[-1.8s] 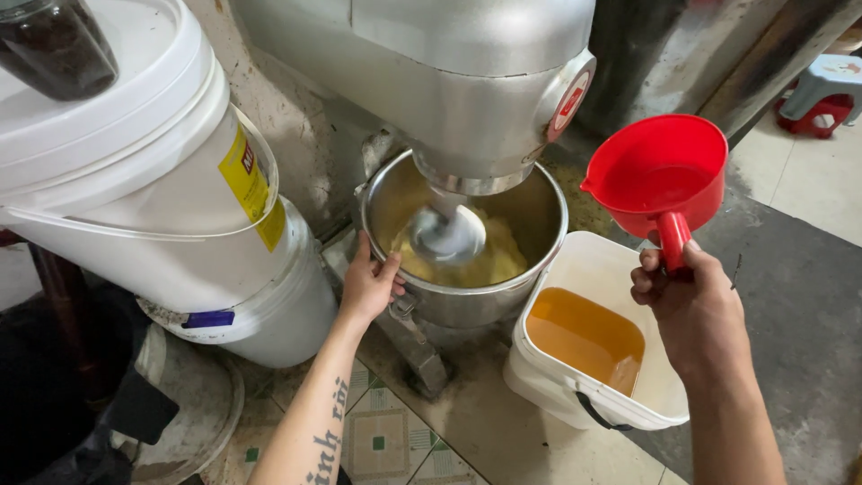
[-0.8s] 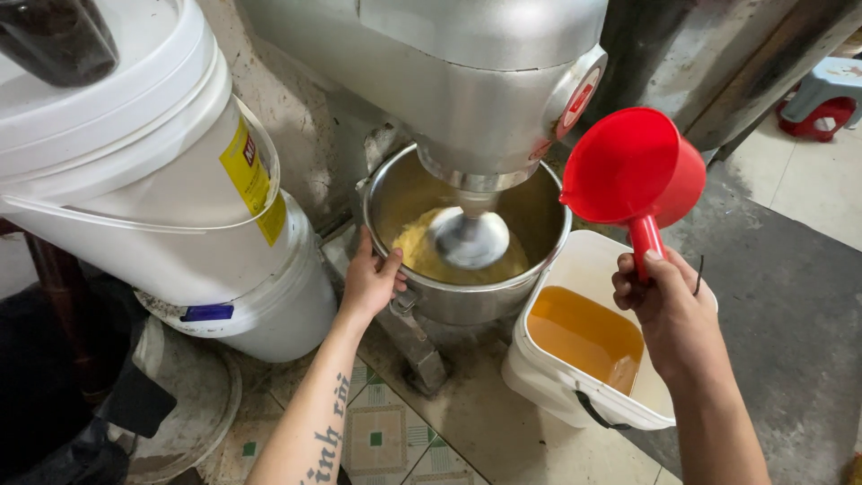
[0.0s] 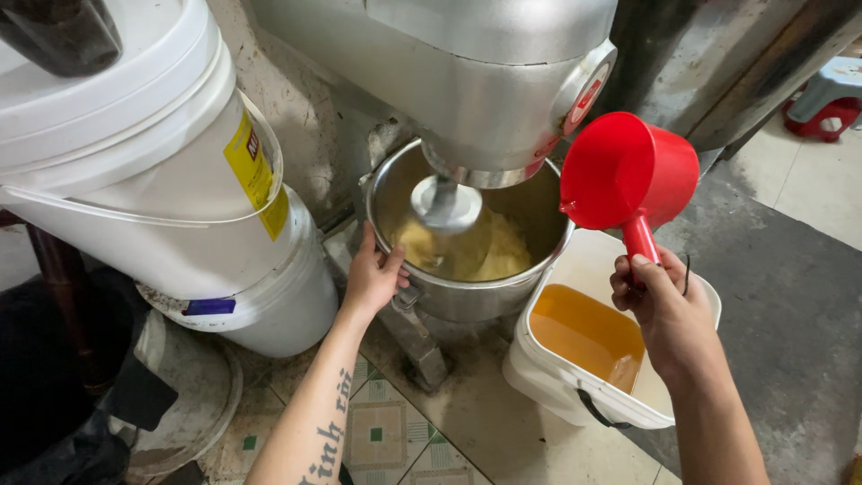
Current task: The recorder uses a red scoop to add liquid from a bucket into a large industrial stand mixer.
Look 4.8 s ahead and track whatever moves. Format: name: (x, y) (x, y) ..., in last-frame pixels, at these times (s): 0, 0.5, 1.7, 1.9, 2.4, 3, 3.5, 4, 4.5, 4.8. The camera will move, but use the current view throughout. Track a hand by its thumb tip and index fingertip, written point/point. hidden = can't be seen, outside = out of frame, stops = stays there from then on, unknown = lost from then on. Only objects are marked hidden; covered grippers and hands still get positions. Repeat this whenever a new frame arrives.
red plastic scoop: (629, 179) (634, 179) (637, 181) (643, 182) (686, 177) (677, 178) (662, 174) (632, 180) stops
right hand: (642, 260)/(629, 251) (642, 262)/(630, 247) (663, 252)/(636, 243) (672, 251)/(640, 239) (717, 243)/(684, 233) (712, 246)/(677, 234) (684, 251)/(654, 234) (647, 263)/(634, 252) stops

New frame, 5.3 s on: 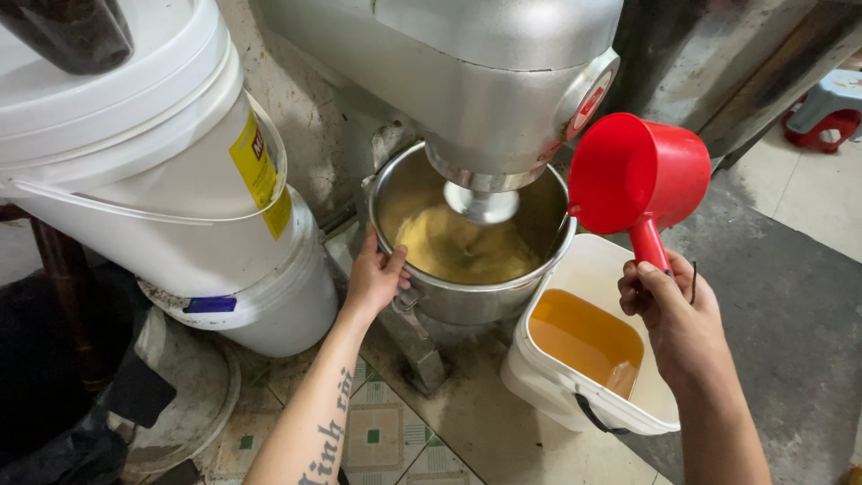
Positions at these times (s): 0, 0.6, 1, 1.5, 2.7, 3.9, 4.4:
red plastic scoop: (638, 181) (636, 180) (643, 192) (694, 191) (676, 186) (627, 188) (628, 186)
right hand: (649, 266)/(638, 250) (647, 268)/(639, 250) (670, 261)/(642, 249) (724, 253)/(689, 242) (700, 260)/(671, 248) (640, 272)/(630, 257) (637, 272)/(629, 253)

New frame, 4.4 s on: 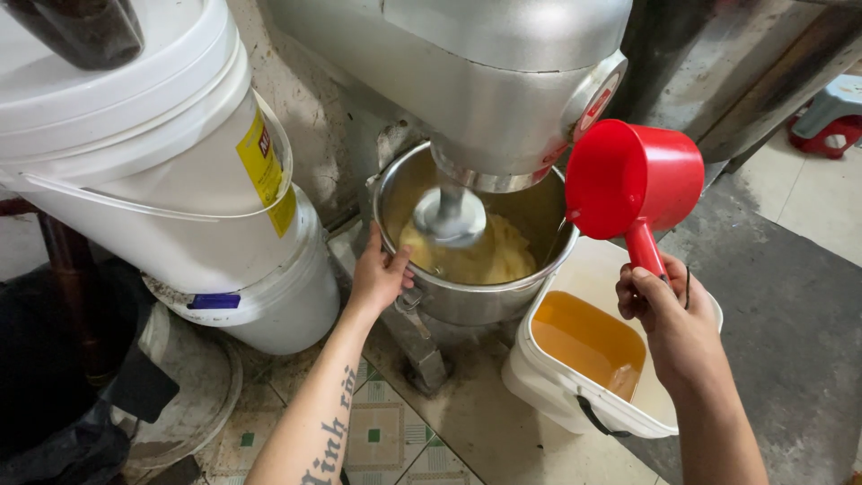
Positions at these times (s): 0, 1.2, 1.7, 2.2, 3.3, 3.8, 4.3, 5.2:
red plastic scoop: (633, 187) (626, 191) (665, 203) (623, 286) (594, 317) (638, 282) (702, 256) (711, 213)
right hand: (641, 274)/(633, 255) (635, 277)/(626, 257) (702, 257)/(663, 249) (652, 320)/(651, 340) (612, 325)/(612, 350) (662, 297)/(655, 320) (701, 279)/(689, 302) (701, 266)/(689, 279)

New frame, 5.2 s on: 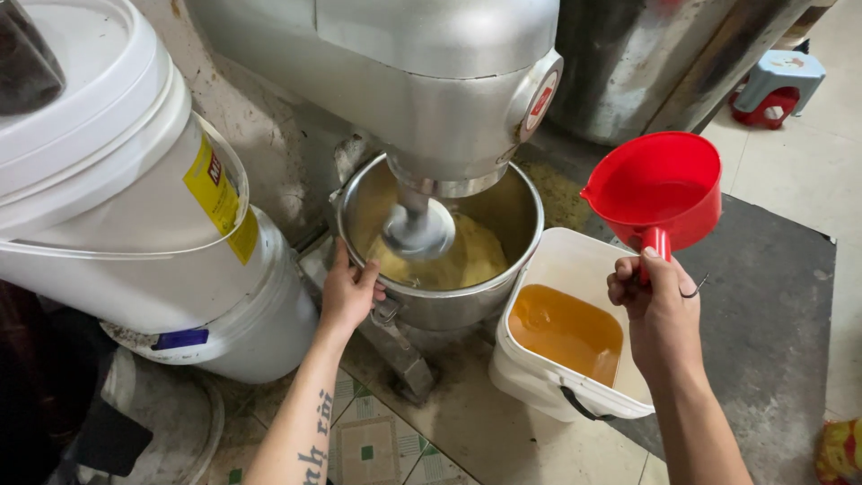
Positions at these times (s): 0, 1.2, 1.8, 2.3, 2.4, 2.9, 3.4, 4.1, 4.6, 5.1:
red plastic scoop: (655, 195) (599, 199) (587, 200) (588, 199) (587, 199) (589, 198) (587, 197) (597, 201) (608, 200) (611, 196)
right hand: (651, 247)/(642, 261) (594, 262)/(596, 269) (582, 268)/(582, 263) (578, 269)/(577, 257) (578, 268)/(578, 259) (578, 270)/(579, 256) (575, 272)/(578, 261) (606, 267)/(585, 257) (615, 266)/(596, 254) (616, 264)/(597, 252)

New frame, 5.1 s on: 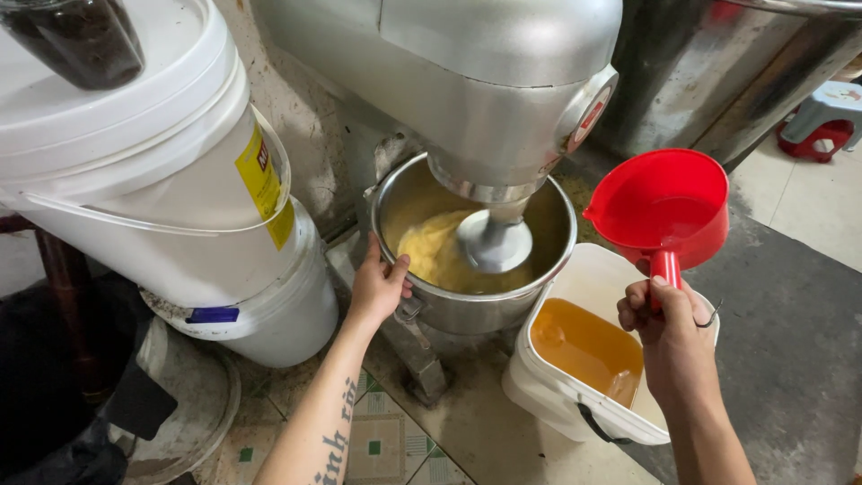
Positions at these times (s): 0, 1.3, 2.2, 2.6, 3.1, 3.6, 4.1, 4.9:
red plastic scoop: (660, 214) (633, 214) (633, 212) (635, 211) (637, 212) (643, 215) (651, 215) (654, 213)
right hand: (660, 283)/(639, 269) (627, 289)/(614, 272) (622, 292)/(614, 274) (623, 293)/(614, 273) (624, 292)/(616, 274) (651, 286)/(628, 275) (657, 284)/(635, 269) (661, 284)/(638, 268)

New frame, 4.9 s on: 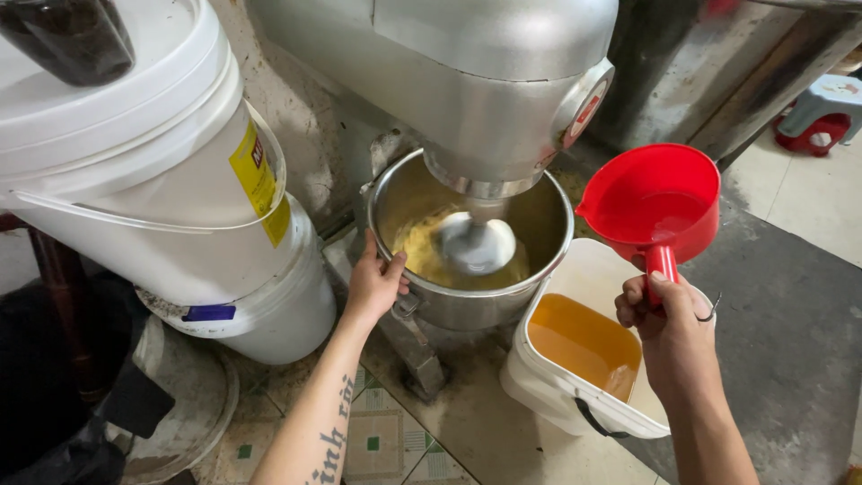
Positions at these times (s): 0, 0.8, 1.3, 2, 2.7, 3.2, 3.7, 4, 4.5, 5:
red plastic scoop: (651, 209) (636, 208) (626, 209) (623, 208) (625, 207) (625, 207) (648, 211) (658, 213) (657, 211) (651, 211)
right hand: (658, 280)/(635, 264) (636, 283)/(618, 266) (621, 285)/(609, 269) (616, 290)/(607, 273) (616, 289)/(608, 271) (627, 280)/(608, 266) (659, 279)/(632, 267) (666, 279)/(641, 267) (665, 279)/(641, 269) (659, 281)/(634, 266)

